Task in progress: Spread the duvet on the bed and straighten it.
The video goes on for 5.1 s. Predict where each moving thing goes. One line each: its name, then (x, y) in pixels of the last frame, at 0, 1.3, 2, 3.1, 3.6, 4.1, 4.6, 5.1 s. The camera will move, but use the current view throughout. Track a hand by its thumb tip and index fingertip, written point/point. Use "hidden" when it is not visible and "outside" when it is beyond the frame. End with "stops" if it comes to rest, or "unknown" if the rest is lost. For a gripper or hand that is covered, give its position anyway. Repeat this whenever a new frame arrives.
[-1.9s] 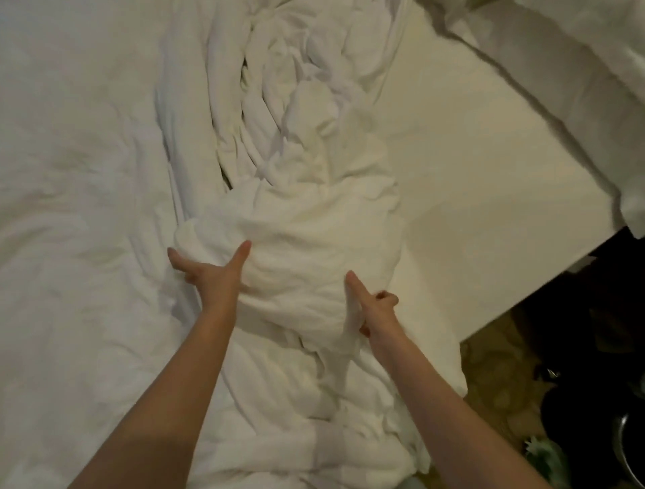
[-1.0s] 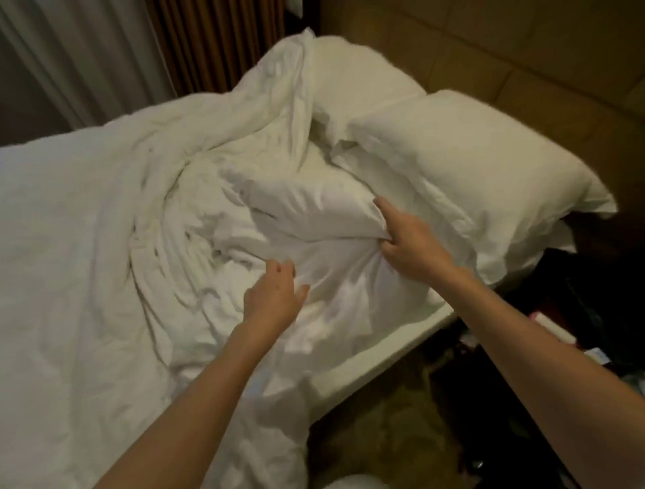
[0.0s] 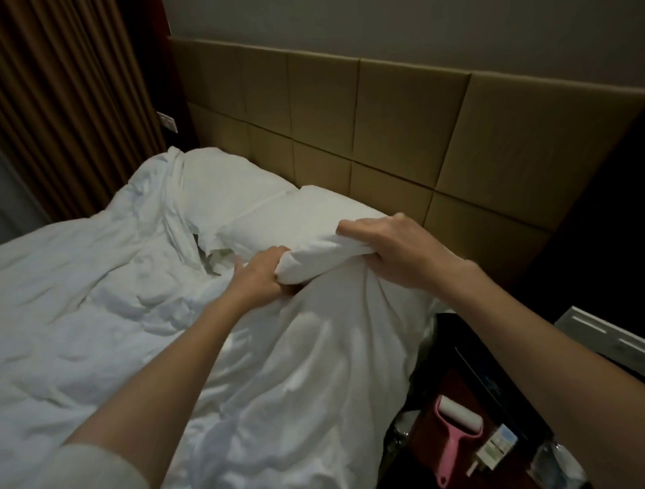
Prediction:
white duvet: (202, 343) (404, 278) (372, 278) (369, 245) (384, 266) (385, 275) (402, 282) (402, 294)
left hand: (303, 282)/(293, 259) (402, 207)/(391, 190) (345, 223)/(346, 215) (370, 190)/(367, 186) (393, 220)/(391, 214) (393, 226)/(386, 228) (422, 229)/(415, 226) (430, 255)/(426, 245)
right hand: (367, 243)/(340, 236) (493, 209)/(487, 192) (486, 250)/(487, 245) (464, 248)/(466, 245) (455, 258)/(458, 255) (434, 304)/(428, 311) (450, 330)/(462, 339) (430, 313)/(438, 312)

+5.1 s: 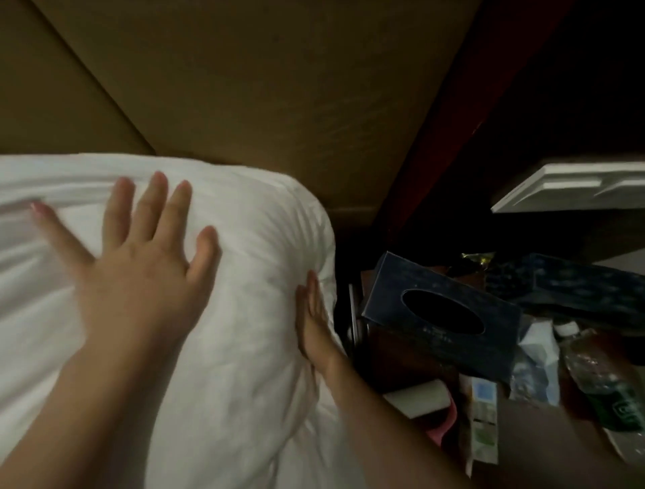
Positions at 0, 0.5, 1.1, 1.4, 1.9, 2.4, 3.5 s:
white duvet: (222, 333) (9, 463) outside outside outside outside hidden
left hand: (207, 227)/(182, 185) (199, 343)/(172, 278) outside outside outside outside outside
right hand: (296, 289)/(306, 269) outside/(331, 448) outside outside outside outside unknown

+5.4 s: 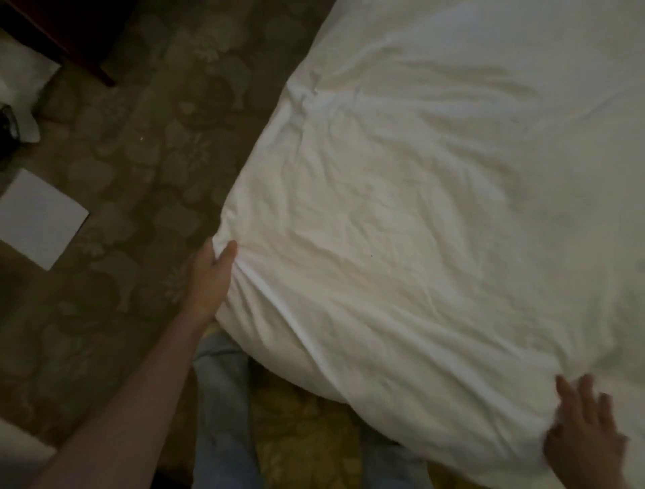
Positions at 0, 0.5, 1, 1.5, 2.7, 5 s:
white duvet: hidden (432, 221) (429, 170) (474, 74) outside outside

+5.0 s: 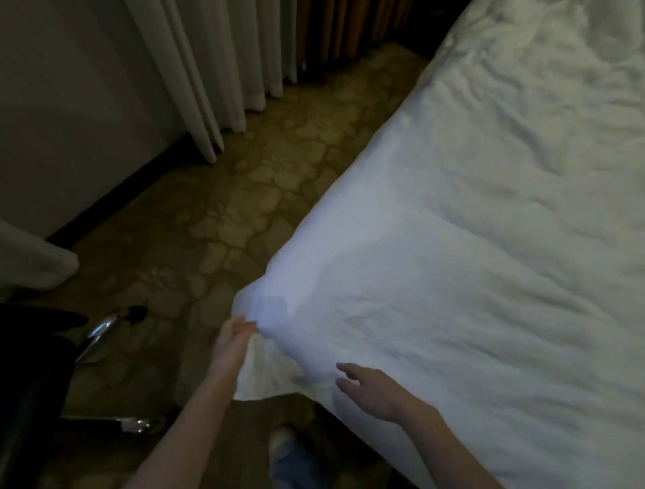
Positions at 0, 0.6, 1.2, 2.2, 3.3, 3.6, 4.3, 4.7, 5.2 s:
white duvet: (494, 272) (521, 224) (521, 224) (521, 224) (521, 224) (521, 224) outside outside outside
left hand: (255, 323)/(248, 315) (249, 311)/(255, 319) (156, 155)/(169, 174) outside outside outside outside outside outside
right hand: (337, 376)/(337, 360) (339, 346)/(343, 337) (258, 189)/(259, 202) (251, 34)/(243, 38) outside outside outside outside outside

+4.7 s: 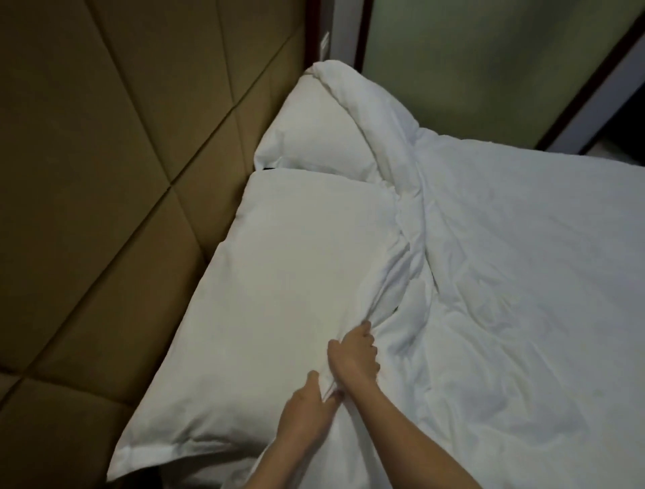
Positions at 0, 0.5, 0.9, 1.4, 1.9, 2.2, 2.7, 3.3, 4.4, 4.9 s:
white duvet: (504, 302) (629, 335) (425, 370) (351, 371) (372, 287) (355, 224) (322, 194) (338, 202) (324, 386) (375, 375)
left hand: (342, 386)/(321, 373) (535, 381)/(565, 339) outside/(169, 485) outside (151, 448)/(150, 448) (254, 256)/(221, 249) (245, 194)/(239, 212) (238, 232)/(229, 209) (210, 483)/(200, 469) (168, 433)/(166, 419)
right hand: (339, 340)/(371, 325) (589, 301)/(626, 304) (206, 411)/(197, 419) (141, 437)/(156, 467) (228, 389)/(229, 404) (266, 198)/(291, 211) (295, 154)/(293, 171) (242, 220)/(238, 213) (314, 482)/(309, 483) outside

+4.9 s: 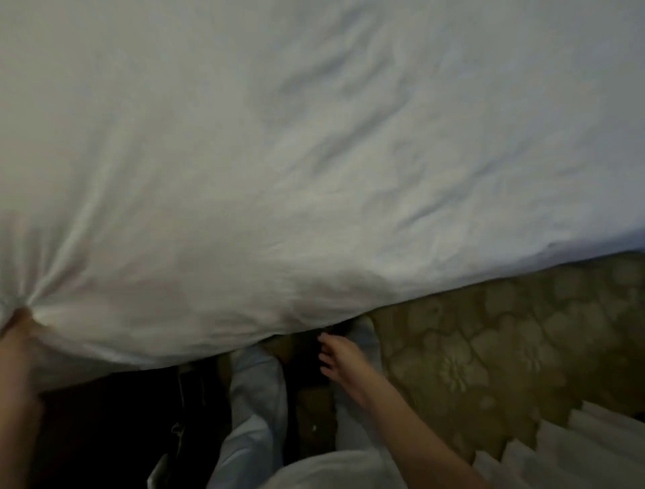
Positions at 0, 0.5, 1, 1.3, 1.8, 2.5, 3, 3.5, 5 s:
white duvet: (302, 161) (463, 170) (544, 177) (568, 157) (636, 138) outside outside outside outside
left hand: (31, 288)/(31, 278) (416, 217)/(412, 184) (495, 244)/(496, 220) (536, 234)/(537, 212) (641, 200)/(625, 188) outside outside outside outside
right hand: (317, 333)/(316, 336) (477, 255)/(461, 268) (511, 294)/(502, 318) (527, 286)/(529, 291) (631, 234)/(618, 238) outside outside outside outside

